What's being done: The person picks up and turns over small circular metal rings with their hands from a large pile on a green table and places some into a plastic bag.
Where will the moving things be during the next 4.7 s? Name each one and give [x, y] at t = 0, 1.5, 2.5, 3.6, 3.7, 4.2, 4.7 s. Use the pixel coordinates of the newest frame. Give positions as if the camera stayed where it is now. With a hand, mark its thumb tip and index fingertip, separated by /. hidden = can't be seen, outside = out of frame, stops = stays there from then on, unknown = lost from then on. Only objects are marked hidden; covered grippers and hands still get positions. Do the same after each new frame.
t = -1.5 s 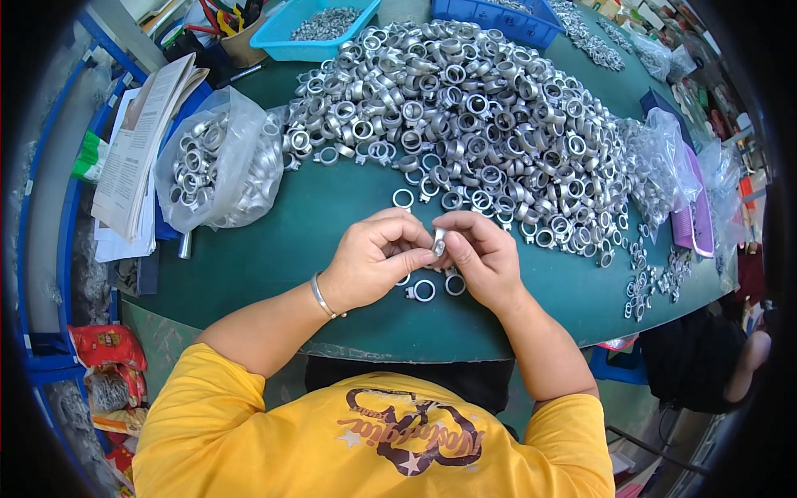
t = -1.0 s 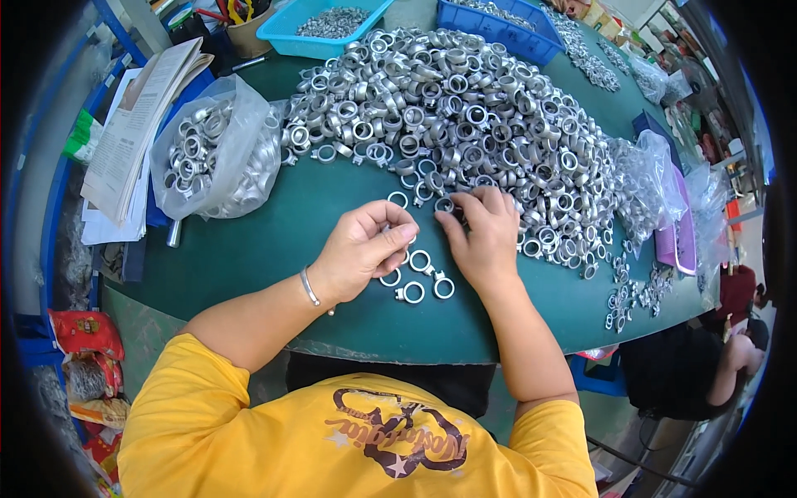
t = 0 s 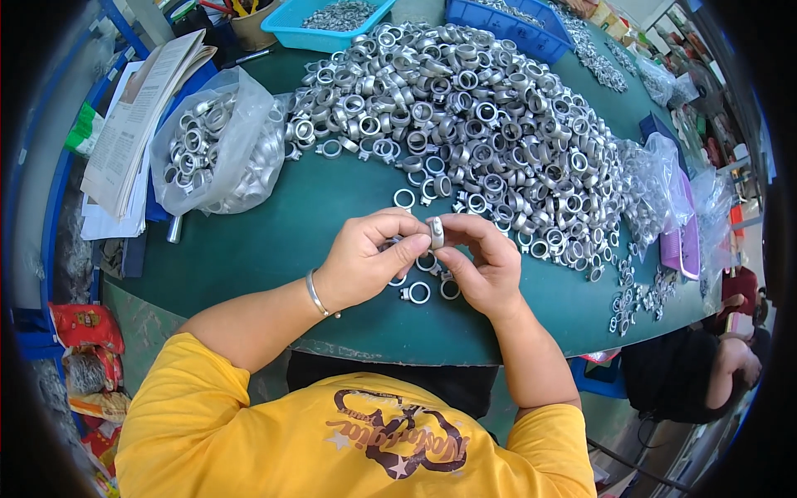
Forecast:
silver metal ring: [391, 243] [381, 222] [383, 247] [383, 237] [382, 238] [381, 232] [284, 163]
silver metal ring: hidden [427, 187] [427, 187] [430, 233] [428, 230] [419, 233] hidden
left hand: [424, 244]/[430, 243] [418, 228]/[417, 221] [399, 202]/[420, 209] [421, 238]/[419, 225] [419, 238]/[421, 225] [408, 225]/[416, 216] [264, 120]/[287, 126]
right hand: [437, 251]/[442, 220] [440, 228]/[437, 220] [434, 227]/[443, 213] [431, 232]/[435, 212] [429, 230]/[435, 214] [424, 248]/[427, 233] [447, 214]/[455, 207]

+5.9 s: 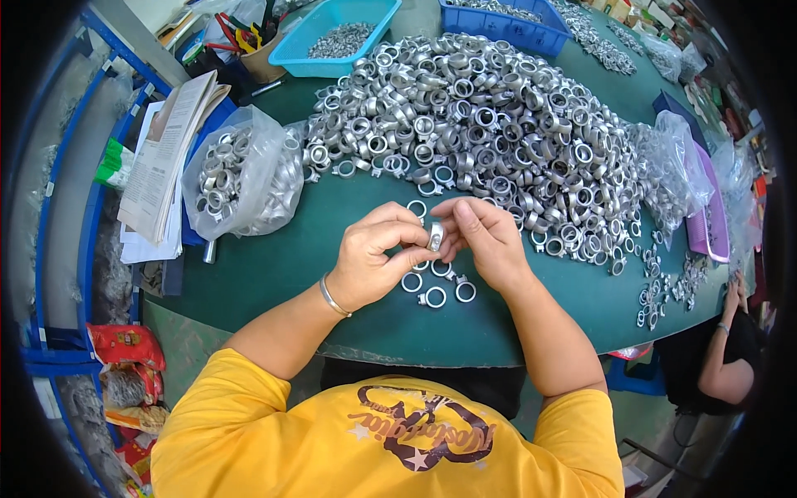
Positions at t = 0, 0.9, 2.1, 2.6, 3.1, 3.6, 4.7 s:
silver metal ring: [436, 235] [396, 235] [388, 247] [396, 252] [404, 258] [397, 251] [385, 226]
silver metal ring: [441, 265] [443, 235] [434, 227] hidden hidden hidden hidden
silver metal ring: [466, 291] [466, 291] [466, 291] [466, 290] [444, 243] [436, 236] hidden
silver metal ring: [420, 263] [420, 263] [420, 263] [420, 263] hidden hidden [432, 226]
left hand: [430, 253]/[424, 243] [430, 237]/[427, 235] [420, 239]/[417, 219] [408, 216]/[412, 215] [440, 266]/[437, 255] [428, 247]/[427, 231] [413, 219]/[412, 223]
right hand: [452, 213]/[436, 211] [449, 234]/[450, 225] [442, 239]/[443, 215] [470, 281]/[474, 266] [458, 231]/[446, 216] [448, 247]/[443, 221] [438, 246]/[440, 236]

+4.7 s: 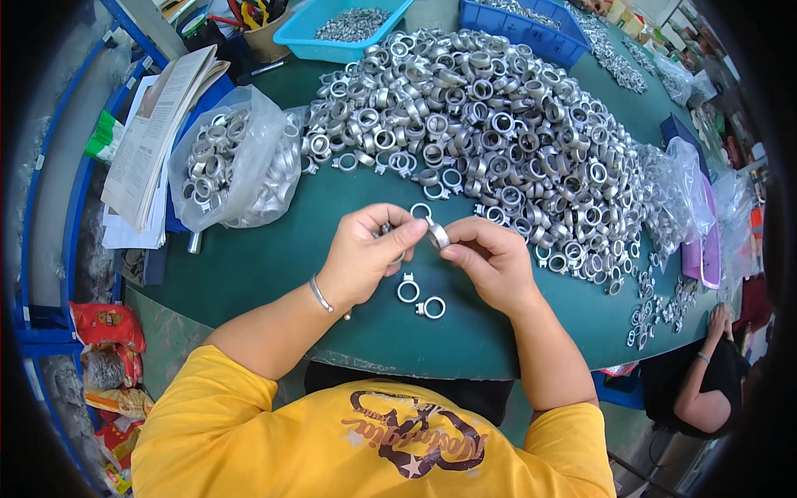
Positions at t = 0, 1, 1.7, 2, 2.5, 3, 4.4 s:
silver metal ring: [387, 230] [396, 264] [213, 119] [219, 148] hidden hidden hidden
silver metal ring: [437, 234] [419, 258] hidden hidden hidden hidden hidden
silver metal ring: [433, 308] [433, 308] [436, 272] [445, 267] [446, 297] [443, 267] [391, 287]
silver metal ring: [408, 290] [408, 290] [408, 290] [408, 290] [408, 290] [408, 290] [442, 281]
left hand: [419, 225]/[416, 228] [418, 226]/[437, 234] [226, 122]/[226, 109] [225, 155]/[225, 122] [262, 194]/[254, 186] [420, 268]/[425, 258] [433, 301]/[434, 290]
right hand: [441, 255]/[444, 245] [444, 267]/[439, 255] [444, 264]/[436, 260] [446, 261]/[435, 253] [455, 284]/[460, 274] [466, 271]/[456, 254] [453, 274]/[447, 262]

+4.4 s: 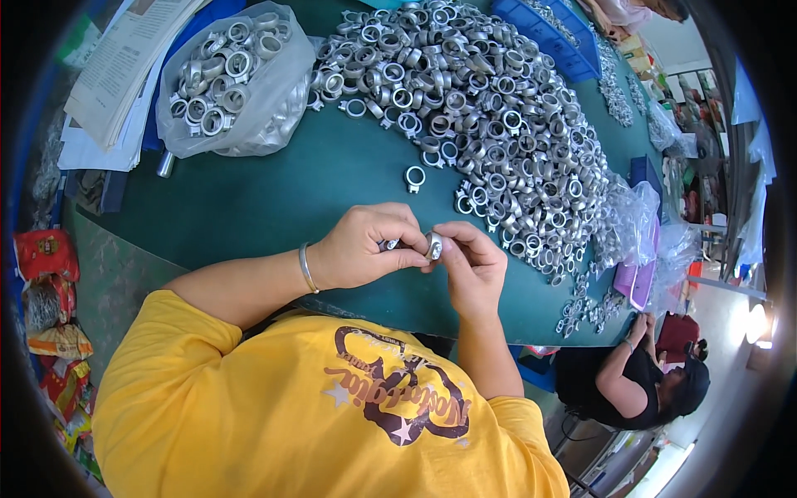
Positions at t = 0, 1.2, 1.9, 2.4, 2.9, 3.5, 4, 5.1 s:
silver metal ring: [389, 244] [386, 235] [406, 247] [388, 229] [389, 232] [394, 242] [394, 243] [397, 253]
silver metal ring: [415, 177] [428, 232] [448, 266] [421, 243] [420, 247] [426, 257] [424, 262] hidden
silver metal ring: hidden hidden hidden hidden [446, 259] [446, 266] [446, 272] [432, 280]
left hand: [419, 262]/[424, 252] [419, 246]/[419, 238] [437, 256]/[439, 249] [418, 235]/[423, 231] [416, 239]/[421, 235] [422, 248]/[426, 245] [424, 256]/[426, 255] [427, 269]/[429, 268]
right hand: [439, 240]/[436, 228] [443, 237]/[436, 223] [457, 274]/[480, 257] [452, 247]/[457, 222] [465, 264]/[470, 254] [444, 288]/[440, 270] [440, 279]/[453, 267] [427, 287]/[443, 278]

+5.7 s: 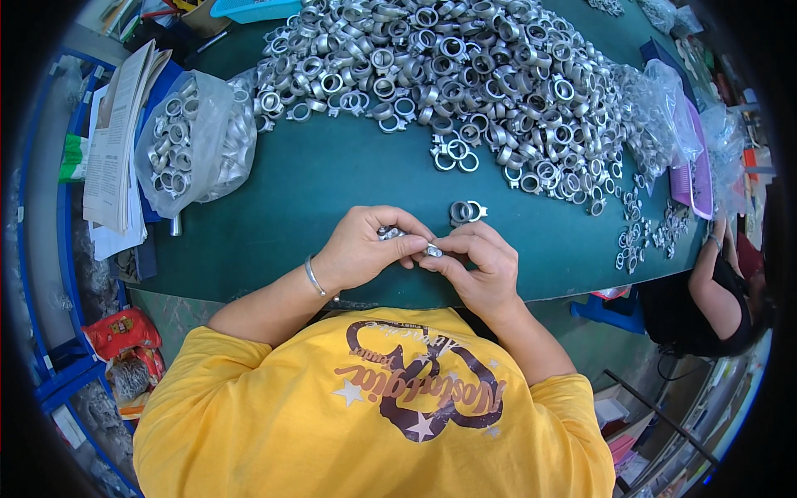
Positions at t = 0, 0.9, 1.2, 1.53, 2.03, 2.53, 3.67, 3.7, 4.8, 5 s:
silver metal ring: [390, 233] [378, 229] [382, 228] [393, 233] [408, 242] [407, 241] [390, 221] [390, 221] [404, 238] [405, 240]
silver metal ring: [432, 250] [718, 134] hidden hidden hidden hidden hidden hidden hidden hidden
silver metal ring: [460, 212] [460, 212] [460, 212] [467, 223] [454, 234] [452, 230] hidden hidden hidden hidden
silver metal ring: [473, 210] [473, 210] [473, 210] [473, 210] [473, 210] [473, 210] [473, 210] [473, 210] [449, 231] [451, 234]
left hand: [423, 238]/[429, 236] [412, 228]/[415, 228] [414, 228]/[417, 229] [427, 235]/[430, 233] [444, 255]/[444, 239] [444, 250]/[442, 241] [421, 230]/[423, 223] [422, 228]/[423, 222] [441, 250]/[440, 239] [440, 252]/[438, 242]
right hand: [430, 259]/[440, 243] [712, 136]/[718, 135] [521, 191]/[525, 186] [470, 214]/[474, 207] [453, 246]/[452, 219] [465, 237]/[470, 207] [659, 136]/[659, 128] [683, 133]/[681, 125] [456, 229]/[457, 221] [458, 233]/[457, 225]

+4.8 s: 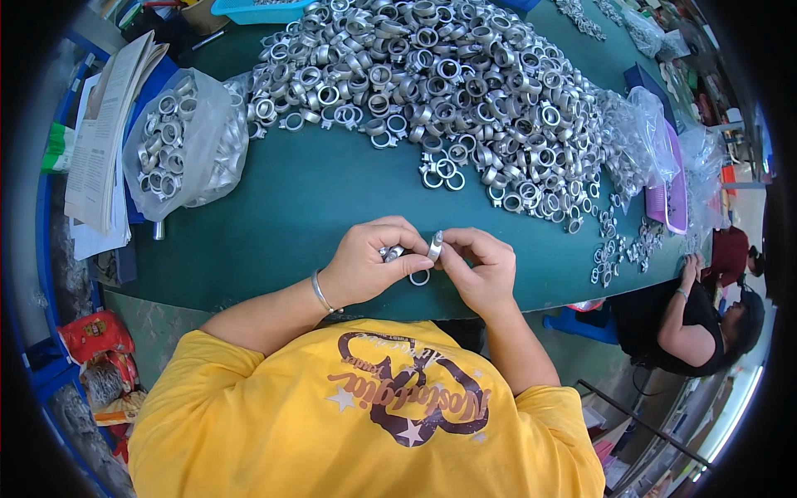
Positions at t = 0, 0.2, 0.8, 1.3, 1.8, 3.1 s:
silver metal ring: [391, 253] [391, 254] [389, 251] [386, 249] [388, 246] [384, 236]
silver metal ring: [435, 247] [436, 249] [438, 245] [439, 241] [441, 244] [428, 228]
left hand: [426, 264]/[425, 254] [426, 266]/[424, 257] [420, 255]/[424, 244] [421, 253]/[422, 247] [423, 254]/[423, 238] [418, 243]/[420, 233]

